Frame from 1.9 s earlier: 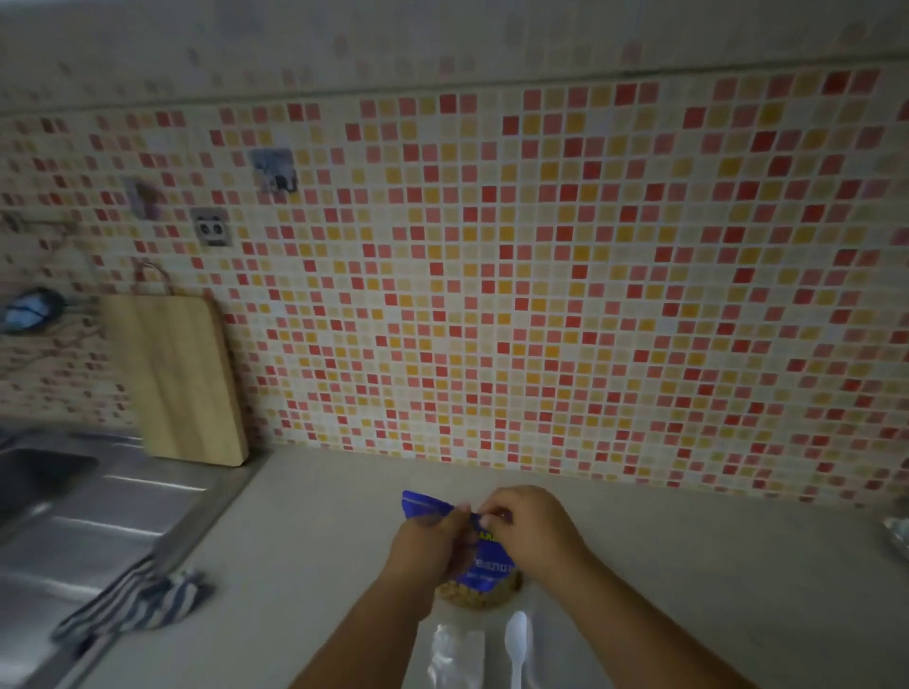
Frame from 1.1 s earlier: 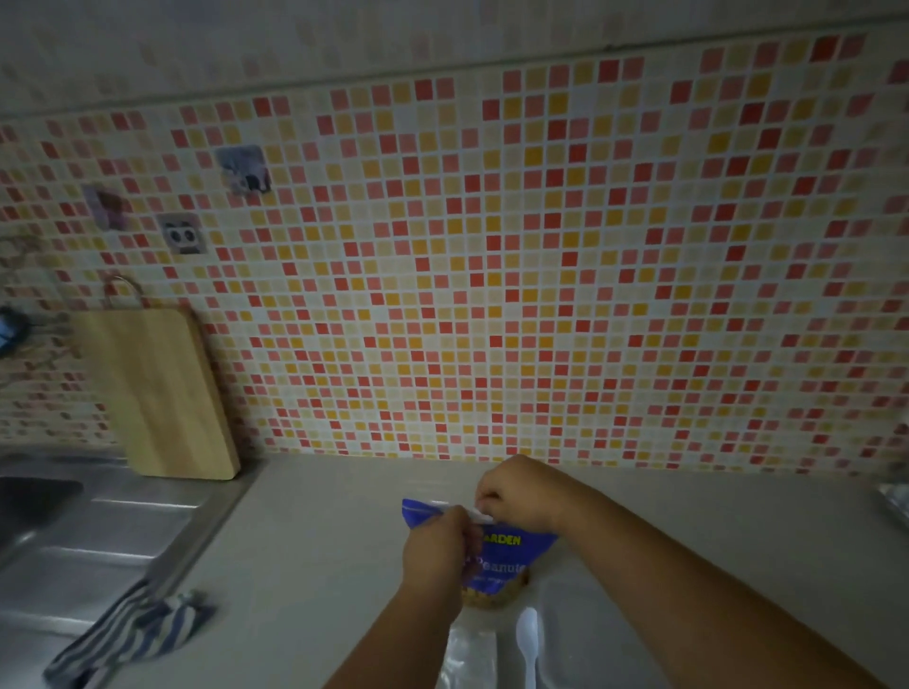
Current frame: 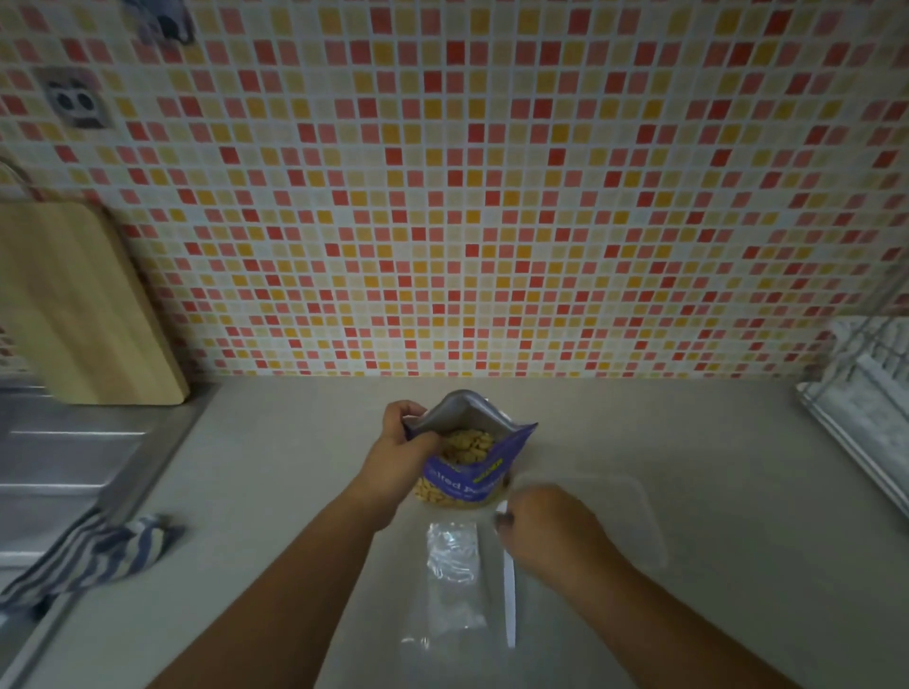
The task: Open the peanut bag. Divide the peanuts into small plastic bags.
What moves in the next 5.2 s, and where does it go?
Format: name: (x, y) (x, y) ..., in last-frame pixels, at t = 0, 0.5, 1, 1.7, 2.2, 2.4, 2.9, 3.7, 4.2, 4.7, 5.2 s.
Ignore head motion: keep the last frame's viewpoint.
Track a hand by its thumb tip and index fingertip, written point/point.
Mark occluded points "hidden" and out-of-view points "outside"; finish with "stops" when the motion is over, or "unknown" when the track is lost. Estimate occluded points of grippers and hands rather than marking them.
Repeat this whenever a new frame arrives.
white plastic spoon: (508, 574) (507, 552) (483, 410) (475, 428) (475, 428) (475, 428) (475, 428) (475, 428) (466, 440) (471, 441) (475, 439)
stack of small clear plastic bags: (454, 574) (454, 574) (454, 574) (446, 571) (401, 565) (414, 536) stops
small clear zip bag: hidden hidden hidden hidden hidden (430, 577) (432, 519) (440, 480) (427, 436) (420, 423) (417, 419)
left hand: (439, 443)/(430, 417) (432, 433)/(428, 416) (423, 422)/(426, 416) (404, 497)/(406, 505) (395, 534)/(398, 538) (409, 543)/(401, 534) (439, 501)/(425, 509) (470, 508)/(449, 446) (451, 456)/(449, 424) (443, 425)/(440, 410) (442, 418)/(441, 407)
right hand: (502, 506)/(512, 510) (515, 572)/(523, 567) (512, 391)/(502, 386) (448, 574)/(475, 568) (443, 550)/(455, 550) (452, 541)/(459, 539) (451, 490)/(452, 475) (457, 468)/(438, 457) (466, 406)/(457, 400) (489, 412)/(483, 393) (485, 425)/(490, 408)

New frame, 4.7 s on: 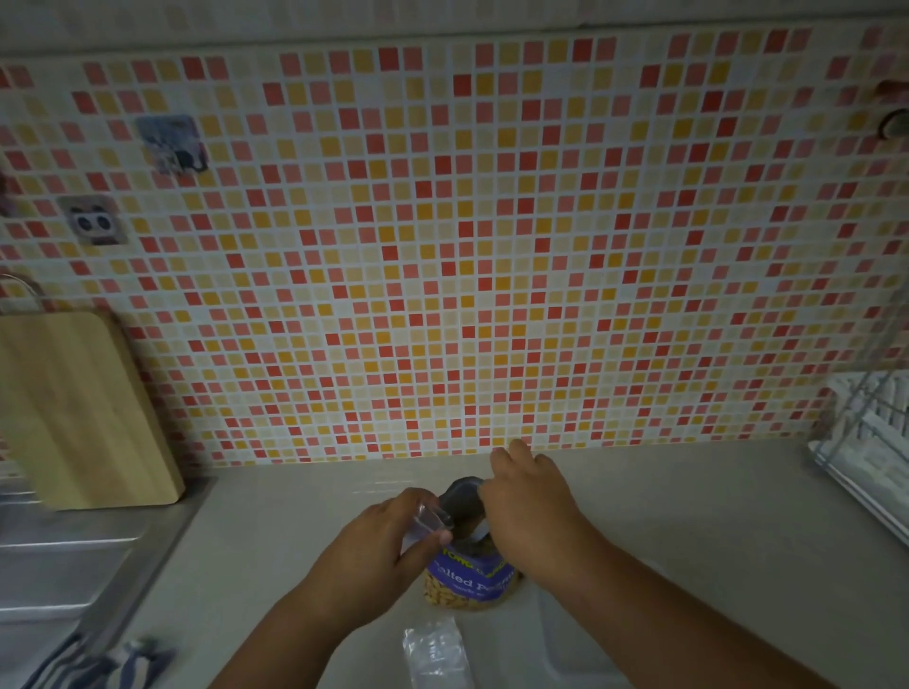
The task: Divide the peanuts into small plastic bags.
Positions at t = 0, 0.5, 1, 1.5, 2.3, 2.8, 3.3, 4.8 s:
white plastic spoon: (480, 531) (484, 528) (488, 525) (519, 505) (493, 481) (496, 509) (480, 545) (509, 487)
small clear zip bag: (426, 524) (423, 521) (421, 517) (426, 497) (468, 507) (418, 469) (436, 496) (471, 506)
left hand: (451, 526)/(447, 508) (450, 518)/(448, 506) (447, 511)/(448, 508) (455, 512)/(446, 461) (492, 516)/(478, 469) (438, 462)/(442, 447) (456, 488)/(462, 481) (497, 519)/(478, 468)
right hand: (497, 506)/(490, 483) (494, 519)/(498, 498) (525, 497)/(516, 514) (574, 485)/(562, 490) (523, 437)/(513, 467) (505, 483)/(511, 464) (482, 521)/(496, 519) (554, 455)/(546, 466)

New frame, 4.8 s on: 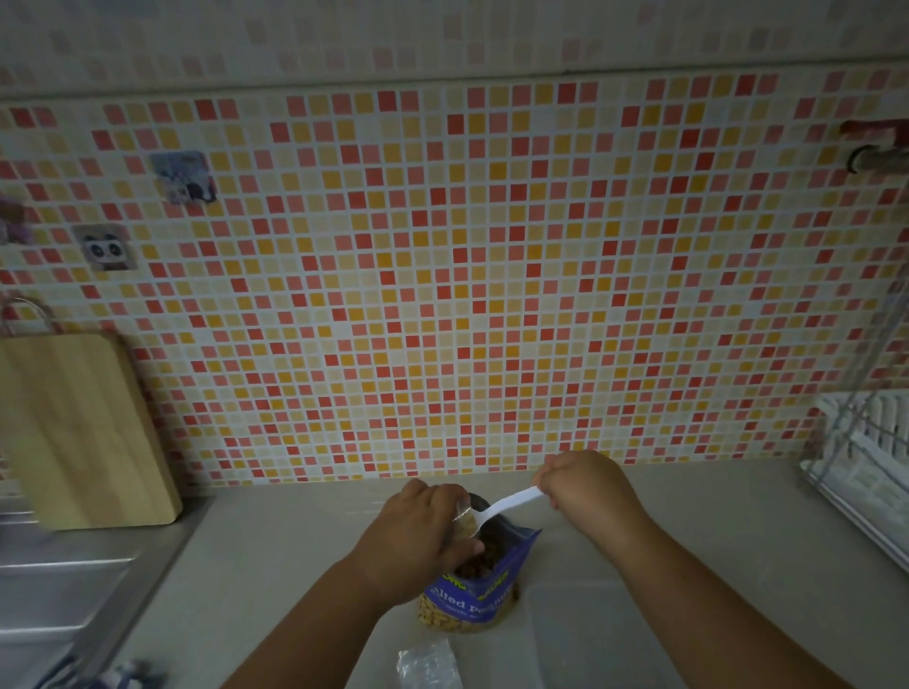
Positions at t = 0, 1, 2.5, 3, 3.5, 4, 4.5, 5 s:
white plastic spoon: (501, 506) hidden (499, 557) (499, 557) (499, 557) (499, 557) (485, 565) (478, 555)
stack of small clear plastic bags: (429, 666) (429, 666) outside outside stops
small clear zip bag: (463, 524) (435, 590) outside outside stops
small clear zip bag: hidden hidden hidden outside (441, 612) (449, 597) (439, 535) (422, 527)
left hand: (488, 538)/(471, 487) (406, 501)/(464, 488) (381, 684)/(370, 665) (385, 677)/(395, 671) (453, 615)/(411, 636) (495, 636)/(485, 542) (463, 542)/(456, 514) (440, 523)/(436, 519)
right hand: (545, 474)/(537, 485) (453, 520)/(449, 545) outside/(499, 678) (436, 679)/(440, 649) (466, 587)/(457, 581) (462, 560)/(437, 560) (493, 528)/(491, 514) (470, 559)/(478, 538)

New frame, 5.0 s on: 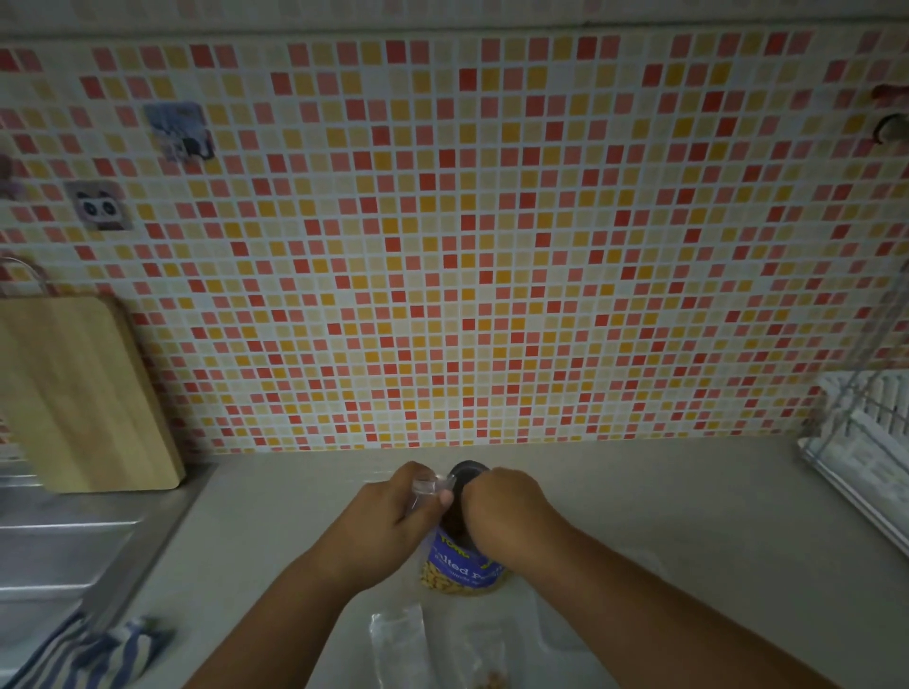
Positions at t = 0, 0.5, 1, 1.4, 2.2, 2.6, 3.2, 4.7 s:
white plastic spoon: (484, 521) (478, 512) (519, 479) (511, 476) (484, 509) (471, 525) (518, 487) (481, 444)
small clear zip bag: (429, 493) (420, 488) (440, 495) (461, 489) (439, 485) (440, 486) (447, 492) (455, 474)
left hand: (448, 489)/(442, 486) (438, 477)/(438, 481) (463, 514)/(452, 464) (476, 512)/(457, 463) (461, 484)/(449, 486) (461, 484)/(453, 485) (458, 496)/(449, 457) (488, 477)/(470, 451)
right hand: (475, 526)/(482, 506) (507, 492)/(511, 508) (562, 459)/(554, 470) (545, 447)/(543, 455) (484, 511)/(487, 491) (477, 506)/(495, 493) (561, 468)/(553, 478) (502, 405)/(489, 407)

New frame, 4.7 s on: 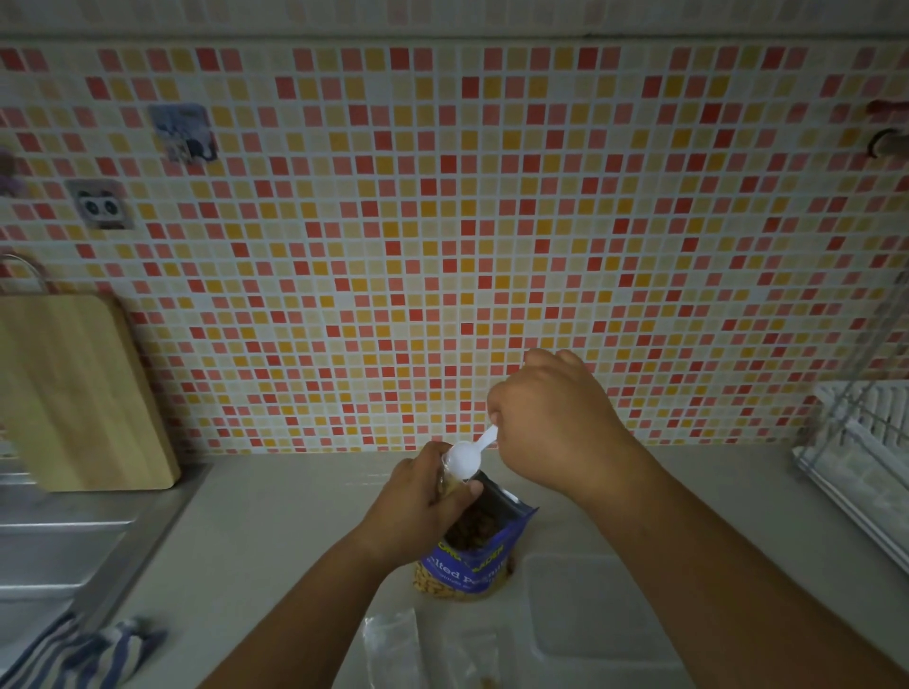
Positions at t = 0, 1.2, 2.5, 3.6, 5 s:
white plastic spoon: (477, 448) (505, 524) (505, 524) (505, 524) hidden
small clear zip bag: (450, 477) (448, 645) (469, 648) stops
small clear zip bag: hidden hidden (407, 649) (450, 570) (421, 497)
left hand: (484, 481)/(466, 455) (385, 539)/(412, 522) (386, 633)/(398, 577) (433, 609)/(429, 586) (441, 498)/(440, 490)
right hand: (499, 410)/(485, 412) (452, 607)/(450, 626) (430, 631)/(438, 610) (452, 563)/(440, 574) (469, 533)/(479, 516)

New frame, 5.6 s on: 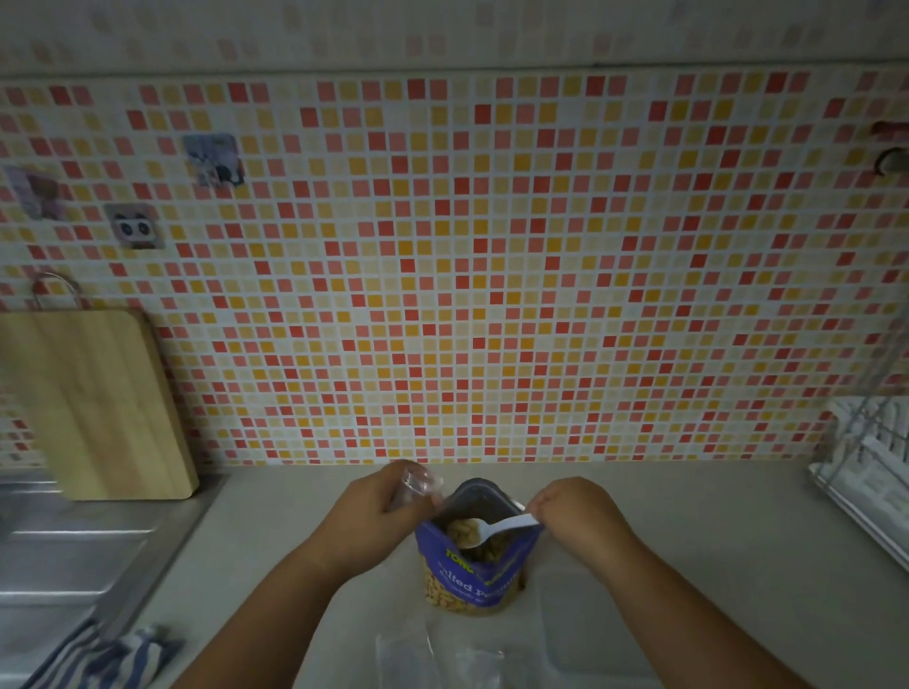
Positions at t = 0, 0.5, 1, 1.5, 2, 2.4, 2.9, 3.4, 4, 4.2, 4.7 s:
white plastic spoon: (500, 526) (529, 489) (489, 480) (490, 510) (491, 535) (520, 514) (521, 493) (489, 432) (511, 518) (518, 548) (518, 548)
stack of small clear plastic bags: (406, 659) (406, 659) (406, 659) (406, 659) (406, 659) (406, 659) (406, 659) (406, 659) (406, 659) (406, 659) outside
small clear zip bag: (418, 486) (453, 505) (469, 501) (447, 501) (440, 498) (428, 503) (459, 506) (448, 475) (446, 565) (455, 595) outside
left hand: (441, 486)/(436, 473) (470, 523)/(460, 478) (495, 503)/(479, 470) (469, 502)/(460, 498) (461, 496)/(458, 494) (453, 509)/(442, 479) (476, 522)/(468, 476) (474, 470)/(464, 455) (428, 518)/(471, 494) (399, 513)/(435, 499) outside/(413, 663)
right hand: (537, 524)/(545, 532) (593, 479)/(570, 462) (512, 450)/(491, 452) (489, 541)/(496, 505) (483, 531)/(521, 526) (569, 513)/(565, 520) (559, 466)/(552, 470) (518, 412)/(511, 414) (454, 509)/(445, 525) (468, 552)/(456, 570) (468, 651)/(467, 665)

